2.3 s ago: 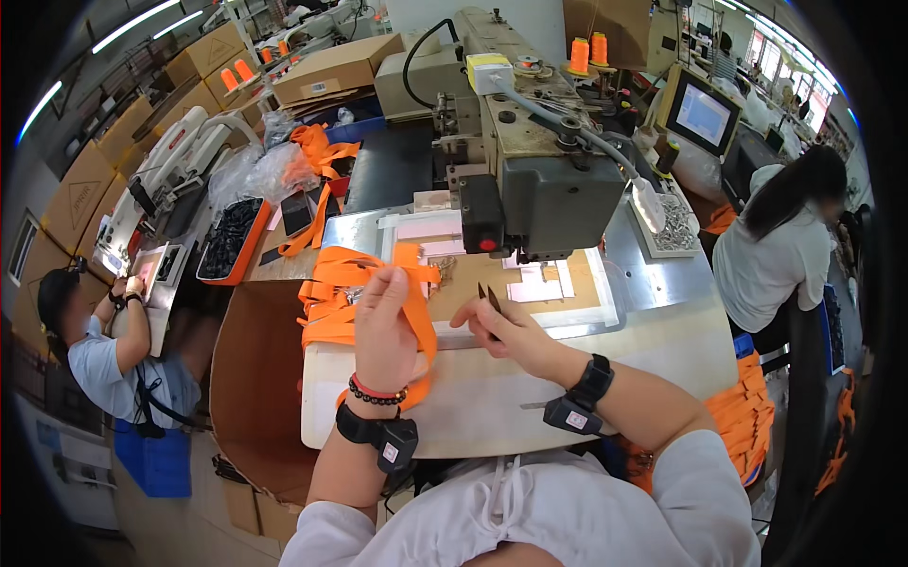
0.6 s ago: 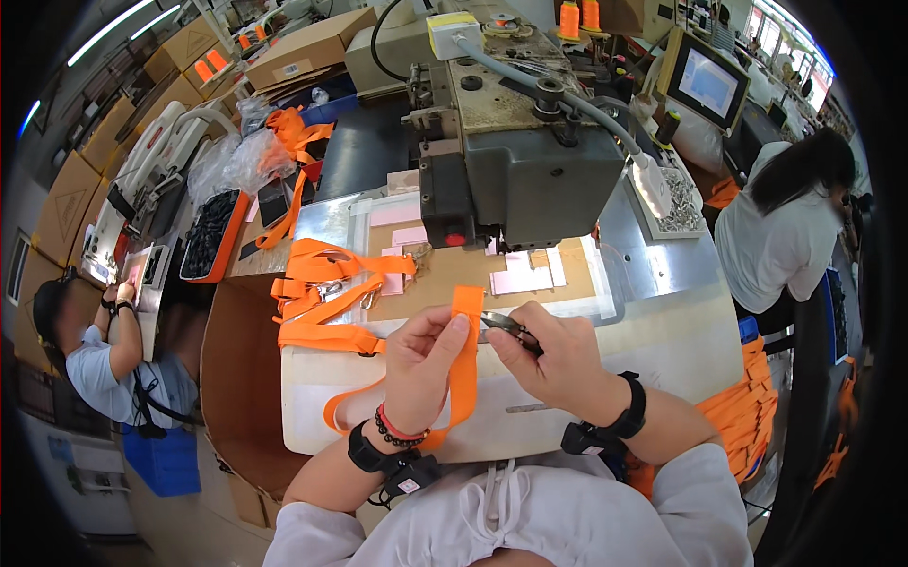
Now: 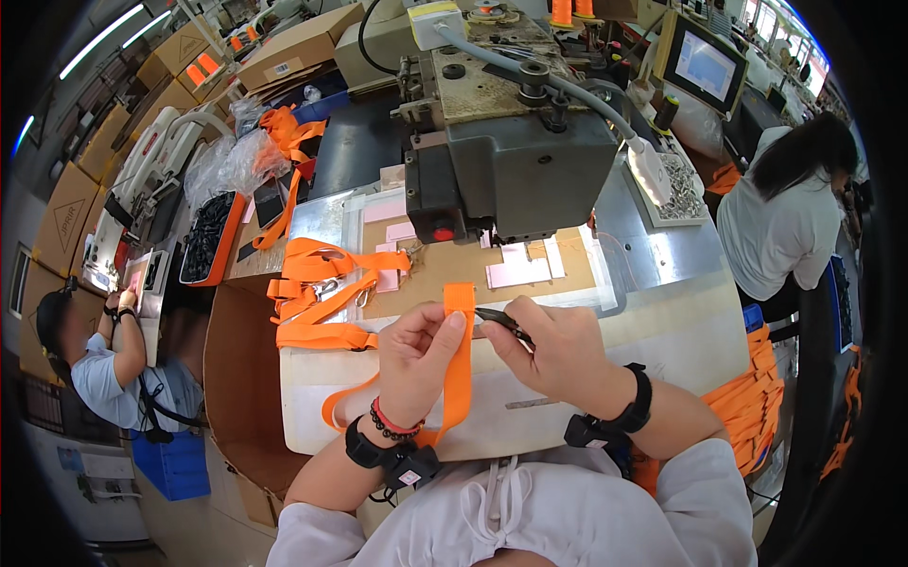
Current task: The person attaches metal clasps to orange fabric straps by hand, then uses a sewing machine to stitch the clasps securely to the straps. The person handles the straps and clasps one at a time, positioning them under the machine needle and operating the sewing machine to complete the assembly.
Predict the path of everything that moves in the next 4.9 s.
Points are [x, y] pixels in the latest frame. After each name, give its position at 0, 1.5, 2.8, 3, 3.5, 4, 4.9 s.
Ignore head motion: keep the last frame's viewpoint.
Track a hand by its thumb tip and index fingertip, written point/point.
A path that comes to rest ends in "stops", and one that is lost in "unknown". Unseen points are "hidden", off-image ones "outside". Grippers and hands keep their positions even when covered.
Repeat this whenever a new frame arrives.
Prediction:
orange fabric strap with metal clasp: [458, 376] [451, 442] [470, 468] [471, 467] [463, 464] [468, 449] [479, 431]
black thread snips: [505, 323] [545, 284] [419, 336] [409, 343] [473, 351] [559, 359] [556, 331]
left hand: [455, 319]/[463, 316] [536, 375]/[535, 379] [571, 445]/[564, 445] [571, 445]/[564, 445] [539, 388]/[547, 385] [507, 345]/[506, 334] [504, 347]/[510, 348]
right hand: [487, 333]/[516, 330] [531, 309]/[524, 315] [431, 348]/[441, 330] [418, 356]/[428, 338] [511, 291]/[517, 295] [545, 349]/[519, 328] [526, 331]/[539, 342]

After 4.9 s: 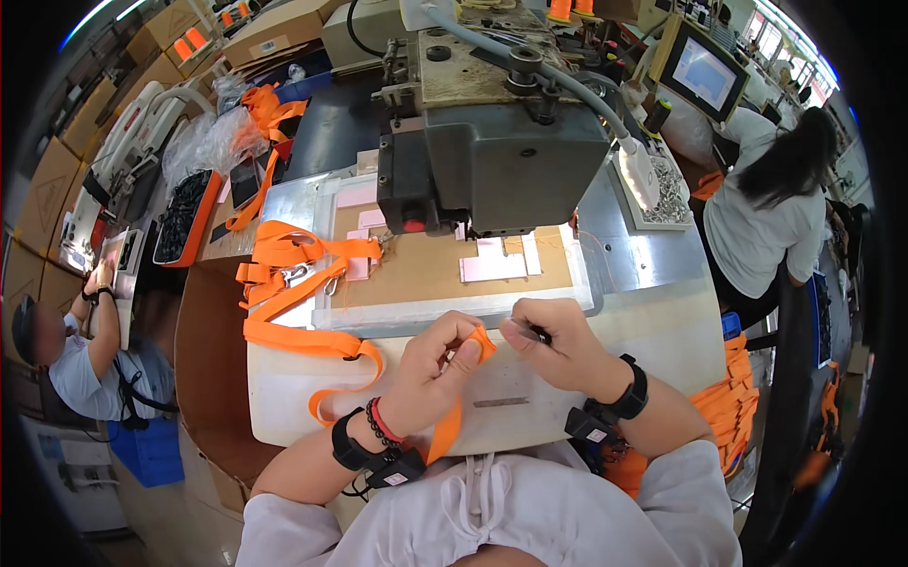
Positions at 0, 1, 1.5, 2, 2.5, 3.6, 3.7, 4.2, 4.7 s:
orange fabric strap with metal clasp: [447, 430] [378, 445] [442, 402] [448, 400] [450, 401] [460, 411] [460, 418] [457, 426] [472, 418]
black thread snips: [531, 332] [640, 321] [558, 309] [551, 307] [545, 328] [541, 335] [549, 333] [560, 330] [551, 337]
left hand: [476, 345]/[482, 346] [460, 372]/[465, 383] [498, 315]/[497, 327] [501, 314]/[495, 323] [501, 317]/[494, 327] [512, 318]/[509, 322] [513, 328]/[502, 324] [497, 336]/[475, 328] [513, 343]/[488, 328]
right hand: [499, 330]/[513, 341] [602, 369]/[613, 365] [523, 322]/[519, 314] [521, 316]/[519, 315] [524, 326]/[519, 324] [529, 325]/[519, 316] [526, 333]/[527, 324] [536, 331]/[537, 320] [525, 339]/[523, 324]

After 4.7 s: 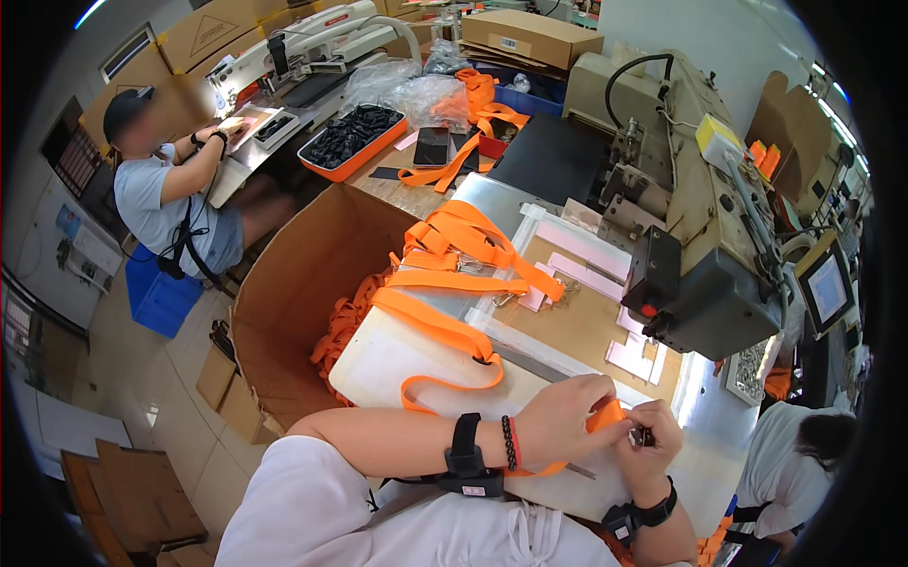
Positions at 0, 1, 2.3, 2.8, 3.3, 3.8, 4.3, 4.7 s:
orange fabric strap with metal clasp: [545, 469] [626, 409] [539, 457] [540, 455] [544, 454] [530, 461] [547, 457] [507, 475]
black thread snips: [641, 435] [667, 418] [641, 413] [639, 419] [635, 417] [645, 415] [650, 418] [632, 419]
left hand: [620, 426]/[605, 405] [612, 407]/[603, 400] [617, 406]/[608, 395] [615, 405]/[611, 393] [622, 397]/[612, 395] [619, 408]/[598, 405] [569, 385]/[528, 385] [597, 436]/[592, 410]
right hand: [619, 427]/[629, 415] [651, 404]/[655, 404] [625, 408]/[627, 406] [623, 411]/[622, 401] [628, 412]/[628, 400] [628, 416]/[634, 406] [635, 414]/[638, 405] [620, 413]/[628, 401]

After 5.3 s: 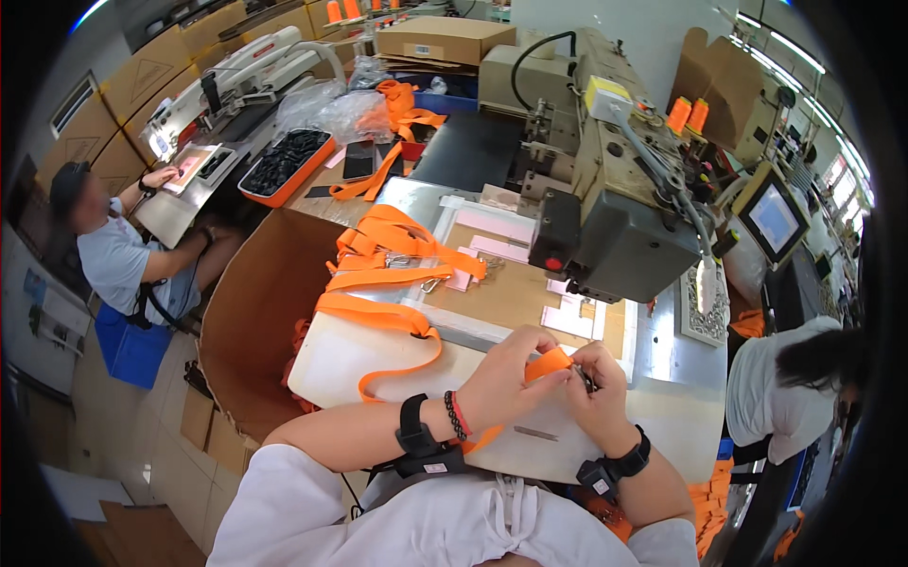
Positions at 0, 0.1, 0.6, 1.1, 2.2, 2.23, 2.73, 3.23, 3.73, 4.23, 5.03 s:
orange fabric strap with metal clasp: [485, 438] [488, 435] [486, 419] [491, 412] [482, 427] [484, 422] [484, 424] [482, 421] [482, 424] [489, 418] [494, 437]
black thread snips: [587, 380] [589, 379] [562, 360] [571, 374] [560, 358] [560, 353] [555, 364] [556, 360] [555, 360] [589, 368] [591, 370]
left hand: [562, 378]/[552, 351] [564, 377]/[553, 355] [535, 338]/[541, 346] [531, 339]/[536, 338] [523, 352]/[526, 350] [523, 352]/[527, 349] [529, 359]/[537, 353] [527, 349]/[536, 350] [522, 354]/[533, 347] [532, 352]/[546, 350] [567, 362]/[554, 360]
right hand: [568, 376]/[573, 366] [570, 377]/[575, 367] [575, 362]/[559, 374] [577, 357]/[561, 392] [568, 357]/[565, 396] [567, 358]/[565, 395] [563, 363]/[567, 401] [566, 358]/[564, 398] [563, 360]/[564, 400] [562, 368]/[566, 360] [579, 364]/[587, 365]

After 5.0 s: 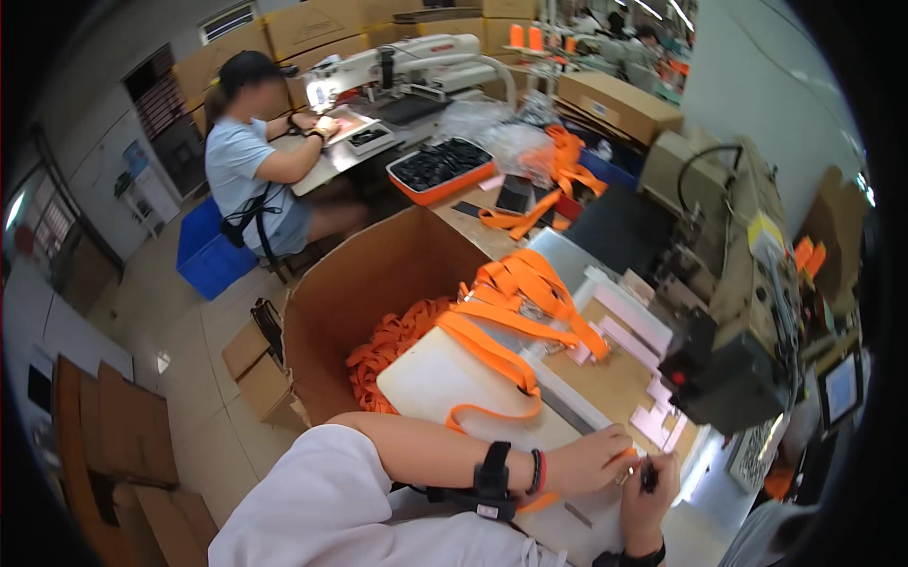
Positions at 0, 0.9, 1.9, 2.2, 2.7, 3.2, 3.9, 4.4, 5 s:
black thread snips: [648, 475] [647, 478] [622, 458] [621, 455] [619, 461] [614, 455] [626, 478] [643, 455] [623, 455]
left hand: [634, 461]/[623, 454] [626, 465]/[619, 461] [613, 448]/[608, 444] [611, 451]/[610, 442] [606, 456]/[604, 452] [606, 454]/[610, 447] [609, 462]/[607, 463] [614, 451]/[611, 449] [610, 456]/[613, 447]
right hand: [641, 466]/[647, 470] [635, 467]/[638, 471] [632, 463]/[604, 494] [628, 461]/[605, 494] [625, 463]/[603, 495] [621, 462]/[600, 492] [613, 472]/[624, 466] [643, 464]/[622, 479] [629, 460]/[607, 493]

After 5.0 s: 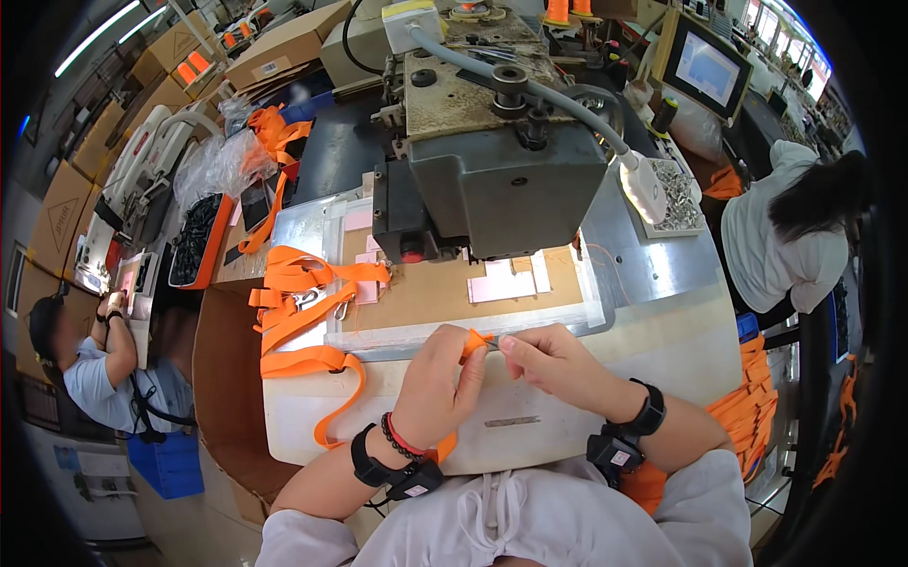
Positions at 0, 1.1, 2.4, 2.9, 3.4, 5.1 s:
orange fabric strap with metal clasp: [447, 444] [449, 451] [450, 452] [450, 448] [452, 446] [466, 408]
black thread snips: [495, 340] [493, 343] hidden [566, 294] [537, 344] hidden
left hand: [480, 354]/[475, 344] [483, 355]/[480, 345] [484, 364]/[485, 343] [469, 359]/[475, 352] [497, 354]/[491, 345] [469, 330]/[496, 327]
right hand: [503, 342]/[520, 382] [500, 341]/[515, 380] [502, 340]/[515, 380] [562, 282]/[555, 316] [502, 350]/[503, 337] [717, 280]/[719, 268]

